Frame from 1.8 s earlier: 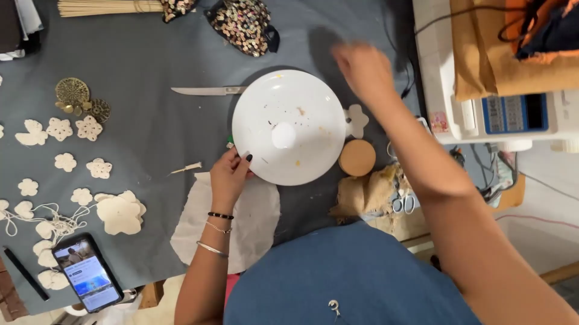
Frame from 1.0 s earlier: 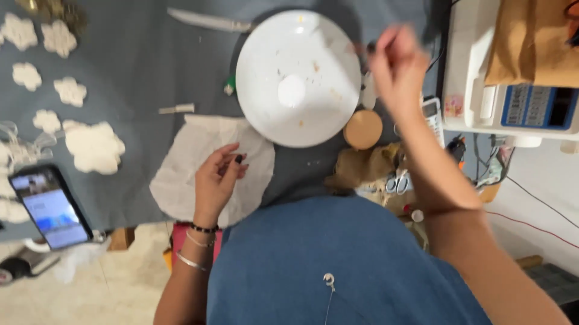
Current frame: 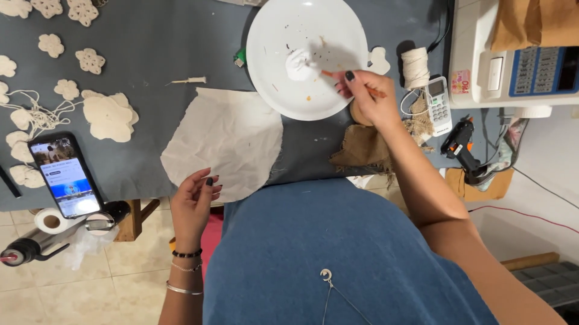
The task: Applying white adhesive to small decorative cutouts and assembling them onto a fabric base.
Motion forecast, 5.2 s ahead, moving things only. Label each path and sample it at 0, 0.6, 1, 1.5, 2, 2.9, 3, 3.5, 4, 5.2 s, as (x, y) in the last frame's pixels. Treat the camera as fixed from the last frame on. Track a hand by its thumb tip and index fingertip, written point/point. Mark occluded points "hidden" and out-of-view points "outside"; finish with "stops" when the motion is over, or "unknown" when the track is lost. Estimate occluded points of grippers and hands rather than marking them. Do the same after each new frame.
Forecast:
orange-handled paintbrush: (342, 78) (329, 70) (320, 92) (336, 92) (351, 83) (342, 91) (345, 77) (330, 92) (349, 85) (346, 82)
round piece of white fabric: (224, 144) (224, 144) (224, 144) (224, 144) (224, 144) (224, 144) (224, 144) (224, 144) (200, 145) (202, 142)
left hand: (209, 181)/(209, 170) (211, 178)/(210, 168) (214, 178)/(213, 168) (215, 177)/(214, 166) (219, 174)/(218, 164) (209, 186)/(208, 174) (204, 187)/(203, 175) (171, 175)/(146, 164) (141, 169)/(121, 155) (177, 177)/(170, 170)
right hand: (345, 74)/(337, 76) (332, 72)/(323, 71) (327, 88)/(321, 90) (342, 94)/(334, 92) (352, 95)/(345, 92) (348, 92)/(338, 88) (348, 79)/(340, 78) (334, 88)/(324, 85) (350, 83)/(349, 85) (350, 86)/(346, 82)

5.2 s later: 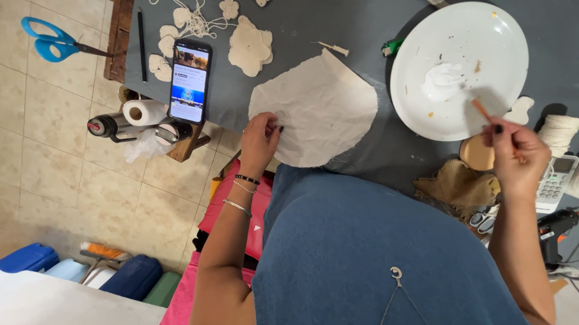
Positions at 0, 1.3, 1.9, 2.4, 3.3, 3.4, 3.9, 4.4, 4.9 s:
orange-handled paintbrush: (491, 121) (465, 103) (483, 119) (480, 136) (495, 114) (479, 129) (462, 117) (493, 109) (465, 114)
right hand: (493, 127)/(489, 121) (480, 108)/(471, 104) (485, 130)/(476, 123) (488, 144)/(478, 138) (490, 127)/(480, 134) (483, 133)/(477, 143) (467, 129)/(461, 122) (481, 124)/(477, 120) (477, 121)/(468, 114)

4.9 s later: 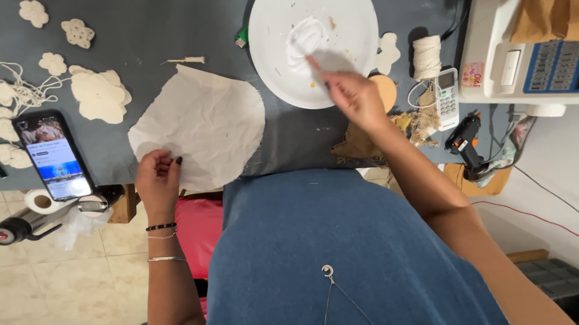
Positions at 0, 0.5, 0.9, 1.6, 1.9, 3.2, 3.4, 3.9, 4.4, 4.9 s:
orange-handled paintbrush: (325, 76) (329, 68) (331, 77) (335, 87) (338, 96) (341, 91) (342, 60) (347, 79) (332, 62) (342, 77)
right hand: (337, 78)/(327, 74) (337, 68)/(327, 66) (341, 79)/(329, 77) (343, 95)/(335, 90) (346, 98)/(340, 95) (351, 96)/(344, 90) (345, 74)/(337, 69) (353, 85)/(351, 91) (342, 72)/(329, 66) (354, 78)/(345, 73)

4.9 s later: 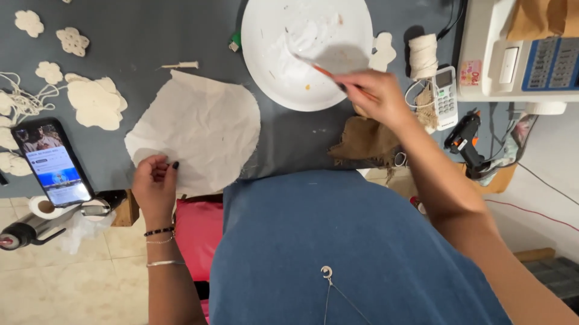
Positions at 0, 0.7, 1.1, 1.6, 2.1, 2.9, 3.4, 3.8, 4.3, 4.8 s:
orange-handled paintbrush: (335, 78) (341, 91) (360, 73) (322, 84) (314, 78) (324, 79) (332, 92) (354, 79) (345, 103) (356, 102)
right hand: (347, 79)/(338, 74) (353, 96)/(343, 92) (363, 83)/(353, 78) (336, 90)/(325, 83) (327, 80)/(318, 75) (330, 88)/(320, 84) (349, 98)/(341, 91) (361, 95)/(352, 88) (362, 105)/(352, 99) (372, 106)/(366, 103)

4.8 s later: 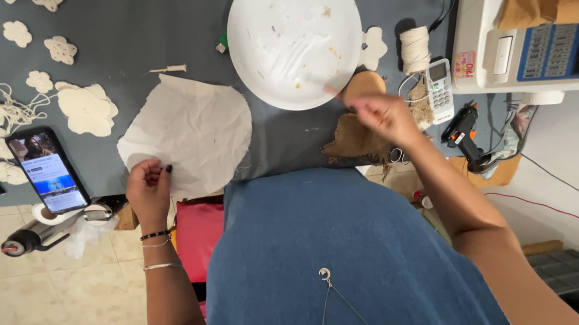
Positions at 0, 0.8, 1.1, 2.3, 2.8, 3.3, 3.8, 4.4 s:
orange-handled paintbrush: (345, 97) (346, 75) (339, 63) (345, 59) (321, 32) (315, 81) (328, 92) (354, 72)
right hand: (361, 101)/(355, 98) (356, 81)/(346, 74) (350, 74)/(341, 66) (347, 65)/(337, 59) (332, 48)/(321, 43) (327, 82)/(320, 79) (340, 95)/(331, 90) (359, 90)/(347, 85)

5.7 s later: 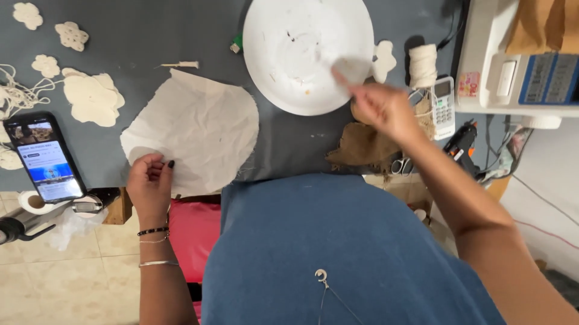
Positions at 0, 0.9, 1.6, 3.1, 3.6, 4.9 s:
orange-handled paintbrush: (349, 88) (322, 61) (353, 63) (354, 96) (374, 74) (313, 59)
left hand: (168, 160)/(158, 156) (167, 162)/(158, 156) (168, 159)/(158, 155) (171, 151)/(167, 160) (163, 149)/(166, 164) (163, 148)/(164, 161)
right hand: (351, 94)/(348, 95) (330, 75)/(319, 76) (357, 82)/(348, 76) (364, 103)/(354, 98) (377, 85)/(366, 81) (319, 67)/(309, 64)

